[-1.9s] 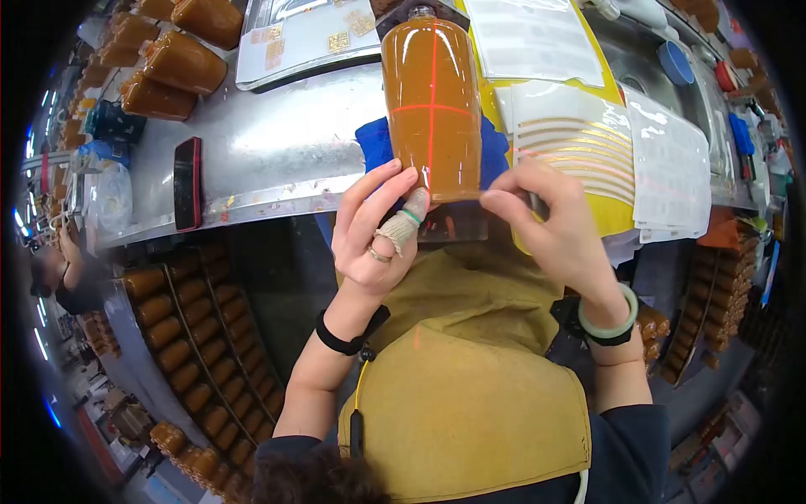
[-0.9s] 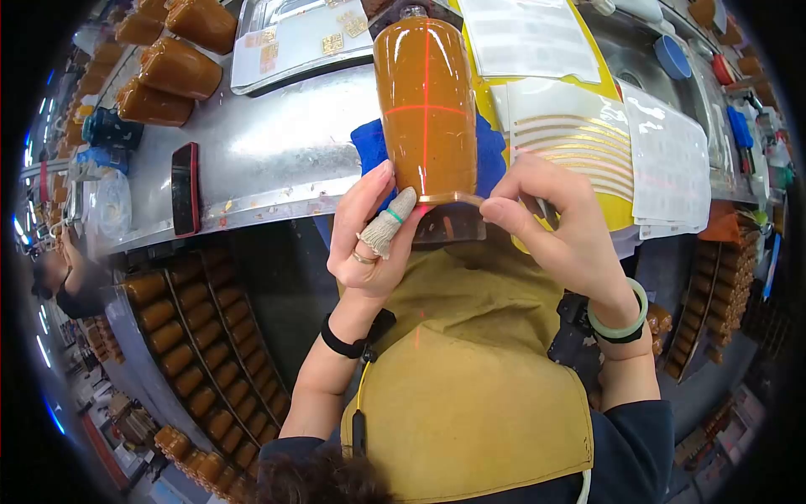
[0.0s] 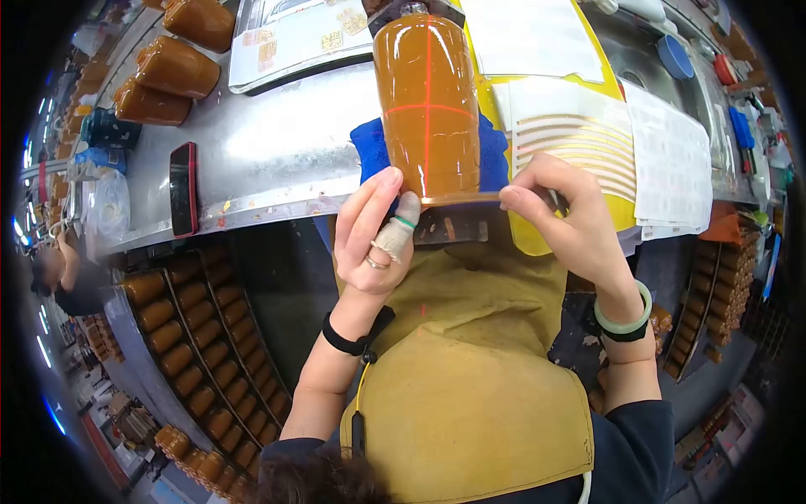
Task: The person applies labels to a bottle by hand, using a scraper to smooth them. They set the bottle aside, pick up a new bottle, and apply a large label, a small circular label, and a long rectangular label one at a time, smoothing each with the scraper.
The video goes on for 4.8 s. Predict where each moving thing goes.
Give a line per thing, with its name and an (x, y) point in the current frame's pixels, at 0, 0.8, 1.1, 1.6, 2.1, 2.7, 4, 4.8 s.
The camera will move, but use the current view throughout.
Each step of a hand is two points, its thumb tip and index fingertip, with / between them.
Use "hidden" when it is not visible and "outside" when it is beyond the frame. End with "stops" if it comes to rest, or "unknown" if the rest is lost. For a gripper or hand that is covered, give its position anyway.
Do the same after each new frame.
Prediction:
dark flat scraper: (555, 202) (537, 201) (535, 201) (540, 197) (535, 196) (539, 198) (531, 195) (532, 179)
left hand: (410, 195)/(400, 191) (417, 193)/(400, 173) (421, 189)/(412, 180) (421, 191)/(405, 189) (418, 193)/(406, 183) (412, 198)/(397, 177) (416, 195)/(394, 188) (421, 190)/(416, 191)
right hand: (509, 198)/(515, 199) (490, 199)/(497, 197) (486, 199)/(491, 196) (492, 196)/(497, 191) (488, 197)/(493, 192) (491, 198)/(499, 194) (479, 196)/(490, 191) (483, 188)/(491, 171)

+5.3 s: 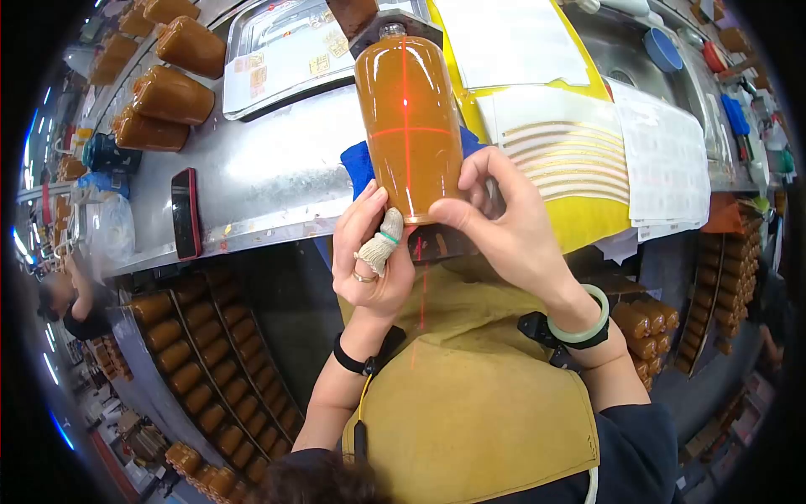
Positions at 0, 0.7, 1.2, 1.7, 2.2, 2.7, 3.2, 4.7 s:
dark flat scraper: (492, 192) (498, 195) (500, 202) (453, 243) (532, 165) hidden hidden hidden
left hand: (404, 213)/(380, 193) (402, 211)/(380, 194) (430, 231)/(403, 198) (423, 224)/(383, 187) (426, 216)/(373, 147) (447, 211)/(370, 124) (447, 208)/(376, 131) (438, 210)/(350, 134)
right hand: (438, 210)/(464, 195) (449, 210)/(462, 192) (510, 173)/(486, 155) (463, 223)/(463, 203) (541, 147)/(535, 124) outside (586, 23)/(578, 24) (577, 58)/(586, 61)

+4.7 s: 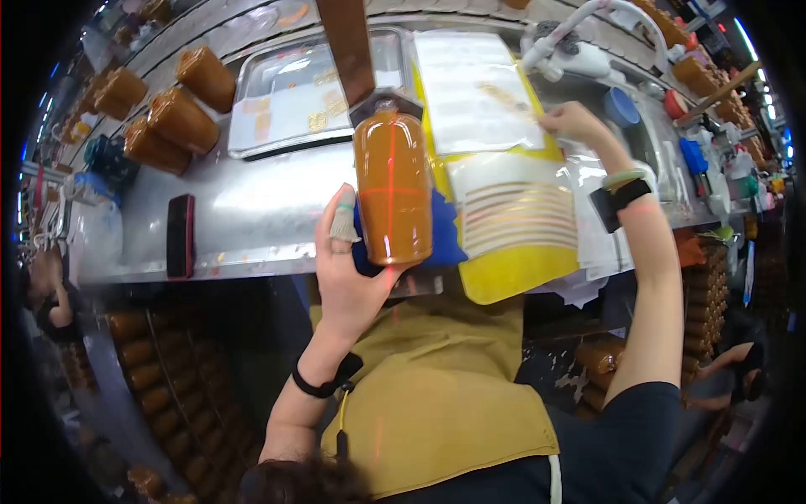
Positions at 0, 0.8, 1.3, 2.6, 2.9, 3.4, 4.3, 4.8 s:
dark flat scraper: hidden (444, 177) (490, 223) (468, 222) (468, 222) (466, 222) (467, 218) (471, 212)
clear label with green round logo and gold print: (509, 101) (381, 221) (405, 237) (398, 228) stops
left hand: (411, 253)/(349, 188) (403, 276)/(355, 191) (356, 230)/(357, 212) (363, 222)/(357, 204) (363, 222)/(358, 204) (362, 224)/(359, 205) (367, 226)/(357, 204) (357, 222)/(346, 199)
right hand: (537, 124)/(546, 126) (350, 196)/(353, 189) (449, 228)/(457, 237) (436, 219)/(432, 223) (436, 219)/(432, 222) (436, 218)/(431, 221) (457, 200)/(455, 191) (478, 199)/(468, 183)

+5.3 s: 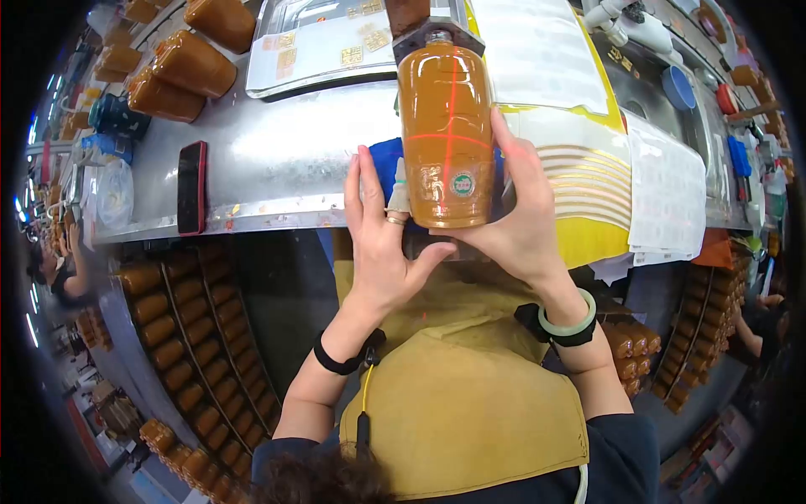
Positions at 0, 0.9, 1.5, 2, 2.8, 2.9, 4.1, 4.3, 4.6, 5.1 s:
dark flat scraper: (531, 177) (523, 179) (514, 181) (517, 180) (528, 167) (535, 168) (538, 190) (524, 190) stops
clear label with green round logo and gold print: (455, 184) (449, 187) (446, 187) (446, 180) (436, 186) (437, 187) (441, 183) (444, 184) (443, 184) (456, 185)
left hand: (458, 245)/(410, 169) (440, 215)/(420, 162) (450, 221)/(422, 157) (456, 183)/(411, 115) (447, 218)/(408, 137) (452, 218)/(403, 126) (455, 195)/(408, 108) (451, 199)/(400, 108) (446, 209)/(397, 109) (453, 238)/(397, 125)
right hand: (442, 221)/(497, 108) (473, 180)/(486, 133) (468, 179)/(485, 134) (470, 183)/(485, 133) (530, 155)/(528, 137) (539, 152)/(536, 133) (497, 190)/(506, 163) (471, 208)/(495, 179) (470, 210)/(494, 179) (474, 206)/(497, 172)

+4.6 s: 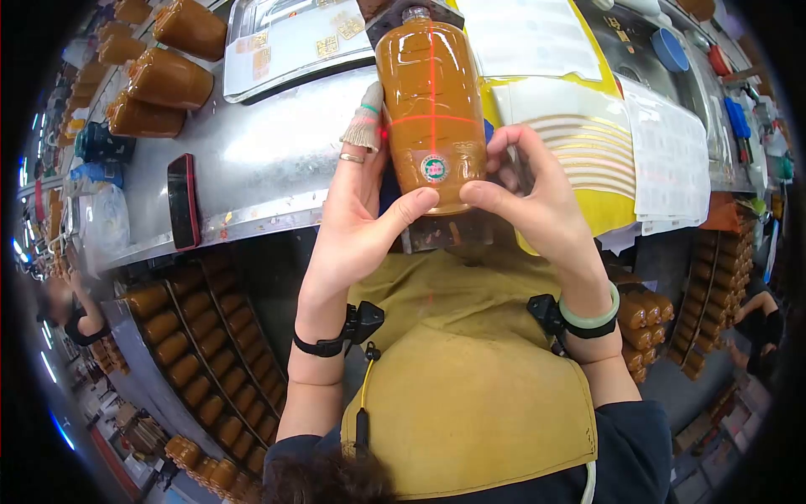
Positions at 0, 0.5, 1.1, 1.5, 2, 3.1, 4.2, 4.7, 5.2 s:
dark flat scraper: (518, 166) (520, 161) (516, 162) (519, 162) (518, 159) (545, 108) (432, 174) (466, 154) (474, 193)
left hand: (439, 194)/(375, 94) (450, 223)/(378, 110) (419, 184)/(377, 107) (418, 186)/(376, 107) (445, 157)/(390, 93) (469, 232)/(463, 185) (441, 196)/(374, 131) (436, 194)/(382, 127) (438, 192)/(381, 117)
right hand: (466, 192)/(488, 156) (469, 187)/(490, 148) (463, 189)/(488, 148) (467, 184)/(489, 150) (469, 168)/(488, 149) (561, 118)/(566, 65) (463, 182)/(444, 159) (501, 191)/(476, 175) (507, 206)/(492, 187)

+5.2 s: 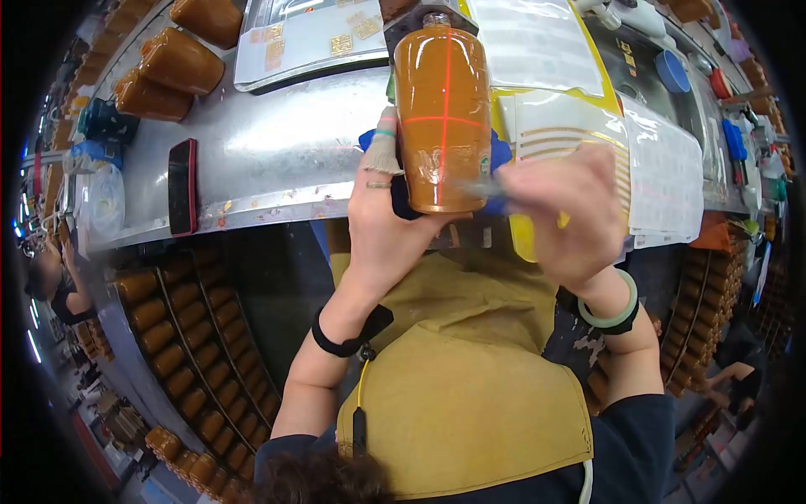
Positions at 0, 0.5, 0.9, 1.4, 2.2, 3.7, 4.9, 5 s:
dark flat scraper: (481, 193) (479, 168) (498, 103) (518, 91) (551, 73) hidden (566, 125) (564, 123)
clear label with green round logo and gold print: (453, 165) (452, 167) (469, 166) (450, 165) (458, 169) (416, 168) (442, 164) (445, 161)
left hand: (443, 193)/(394, 116) (449, 197)/(395, 117) (462, 201)/(391, 119) (453, 200)/(378, 117) (440, 200)/(426, 160) (440, 206)/(388, 122) (432, 192)/(439, 162) (435, 191)/(446, 163)
right hand: (512, 208)/(500, 188) (506, 177)/(496, 157) (515, 153)/(501, 128) (476, 192)/(464, 185) (533, 80)/(546, 58) (477, 203)/(462, 194) (580, 116)/(591, 94) (578, 113)/(587, 93)

